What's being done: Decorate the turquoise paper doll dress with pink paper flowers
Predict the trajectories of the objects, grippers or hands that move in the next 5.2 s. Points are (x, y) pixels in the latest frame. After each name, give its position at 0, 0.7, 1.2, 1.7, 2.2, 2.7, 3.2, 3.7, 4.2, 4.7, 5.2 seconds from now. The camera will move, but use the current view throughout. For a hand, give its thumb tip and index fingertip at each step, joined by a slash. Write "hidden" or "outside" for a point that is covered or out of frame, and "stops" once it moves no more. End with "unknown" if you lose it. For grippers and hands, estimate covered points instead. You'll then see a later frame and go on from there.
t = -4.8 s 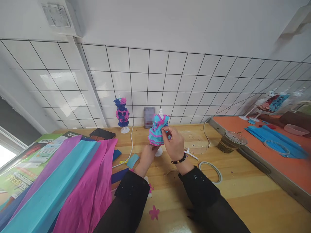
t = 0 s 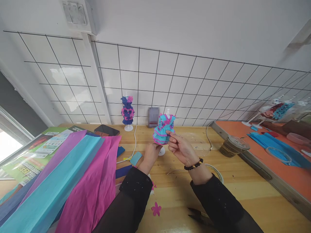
pink paper flower: (156, 209) (156, 209) (160, 201) (182, 173) (182, 169) (181, 167) (178, 151) (169, 133) (166, 129) stops
left hand: (162, 146)/(163, 149) (161, 148)/(161, 152) (156, 152)/(155, 154) (182, 173)/(178, 177) (181, 168)/(180, 171) (180, 167)/(177, 169) (165, 158)/(164, 161) (161, 147)/(160, 143) (163, 145)/(164, 146) stops
right hand: (171, 133)/(168, 133) (167, 207)/(165, 209) (165, 203)/(163, 206) (184, 174)/(182, 175) (187, 170)/(184, 160) (183, 168)/(183, 158) (180, 153)/(182, 144) (172, 134)/(178, 122) (170, 131)/(177, 118) stops

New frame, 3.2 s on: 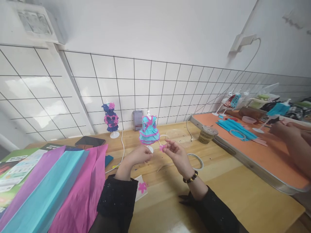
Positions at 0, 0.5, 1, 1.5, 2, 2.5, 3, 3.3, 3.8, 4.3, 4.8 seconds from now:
pink paper flower: (161, 148) (152, 133) (149, 130) (149, 129) (150, 128) (150, 129) (152, 129) (149, 129) stops
left hand: (153, 156)/(152, 160) (149, 147)/(148, 144) (150, 145)/(151, 146) stops
right hand: (164, 149)/(165, 140) (155, 133)/(159, 122) (153, 131)/(158, 118) (153, 130)/(157, 118) (153, 129)/(159, 118) (152, 128)/(159, 119) (154, 129)/(162, 120) (151, 128)/(159, 119) (152, 129)/(160, 119) (151, 129)/(159, 113) (151, 129)/(160, 112)

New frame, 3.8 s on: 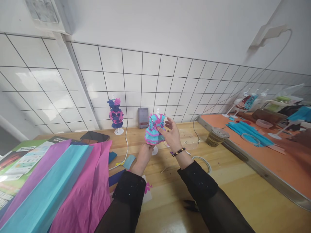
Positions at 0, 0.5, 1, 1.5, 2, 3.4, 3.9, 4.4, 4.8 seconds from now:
turquoise paper doll dress on mannequin stand: (155, 131) (154, 131) (155, 131) (156, 131) (154, 131) (156, 131) (156, 131) (162, 128) (177, 134)
pink paper flower: (156, 127) (156, 128) (156, 128) (156, 128) (156, 128) (156, 128) (156, 127) (160, 123) (175, 128)
left hand: (155, 145)/(156, 147) (154, 144)/(155, 147) (154, 145)/(156, 147) (154, 145)/(155, 147) (155, 145)/(156, 147) (155, 146)/(156, 147) (154, 146)/(155, 147) (164, 148)/(164, 149) (176, 156)/(176, 157)
right hand: (158, 128)/(167, 118) (158, 128)/(167, 112) (158, 129)/(168, 111) (167, 131)/(174, 120) (165, 139)/(158, 130) (168, 148)/(165, 141) (170, 164)/(166, 160) (176, 161)/(173, 155) (185, 157)/(180, 154)

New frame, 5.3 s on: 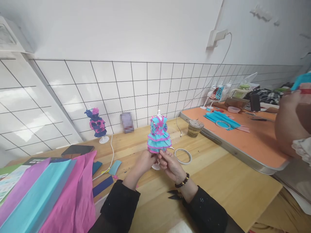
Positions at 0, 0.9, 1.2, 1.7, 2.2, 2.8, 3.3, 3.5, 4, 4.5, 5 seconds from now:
turquoise paper doll dress on mannequin stand: (159, 136) (157, 136) (157, 136) (161, 139) (152, 134) (135, 128) (132, 131) (135, 132) (136, 134) stops
left hand: (158, 156)/(160, 160) (157, 154)/(156, 158) (157, 153)/(156, 157) (157, 155)/(157, 158) (151, 150)/(149, 154) (140, 147)/(138, 151) (138, 147)/(137, 152) (139, 147)/(138, 150) (139, 148)/(138, 151) (137, 152)/(137, 153) (128, 162)/(128, 160)
right hand: (161, 150)/(160, 158) (165, 149)/(166, 154) (167, 148)/(167, 152) (170, 145)/(173, 152) (167, 148)/(165, 150) (159, 155)/(157, 157) (154, 160)/(152, 164) (153, 160)/(151, 165) (149, 165)/(148, 170) (149, 166)/(148, 171) (145, 174)/(150, 188)

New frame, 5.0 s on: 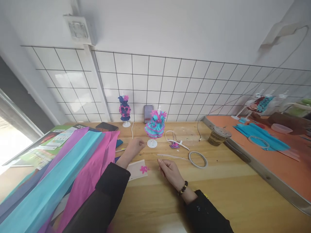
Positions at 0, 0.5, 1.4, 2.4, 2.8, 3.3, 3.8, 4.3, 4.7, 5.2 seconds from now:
left hand: (144, 147)/(144, 145) (143, 170)/(144, 168) (143, 168)/(143, 169) (146, 172)/(147, 169) (146, 173)/(147, 169) (146, 172)/(147, 168) stops
right hand: (159, 159)/(160, 172) (155, 166)/(155, 175) (154, 167)/(155, 175) (152, 168)/(154, 175) (154, 167)/(156, 174) (158, 168)/(151, 180) (148, 175)/(146, 177) (151, 170)/(149, 167) (155, 166)/(150, 171) (150, 170)/(148, 166)

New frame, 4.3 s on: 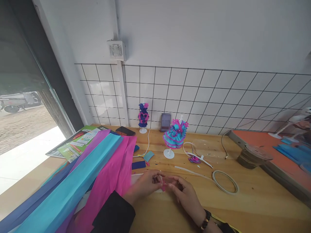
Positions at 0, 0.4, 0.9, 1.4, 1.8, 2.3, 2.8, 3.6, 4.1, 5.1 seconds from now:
left hand: (165, 185)/(166, 180) (165, 185)/(165, 180) (165, 185)/(166, 179) (164, 185)/(167, 179) (164, 184)/(166, 177) (165, 184)/(166, 172) (166, 184)/(167, 173) (164, 183)/(166, 171) (165, 184)/(166, 167) (164, 183)/(165, 168)
right hand: (170, 183)/(167, 179) (175, 179)/(168, 183) (169, 182)/(166, 177) (168, 181)/(165, 176) (169, 182)/(166, 175) (168, 182)/(166, 173) stops

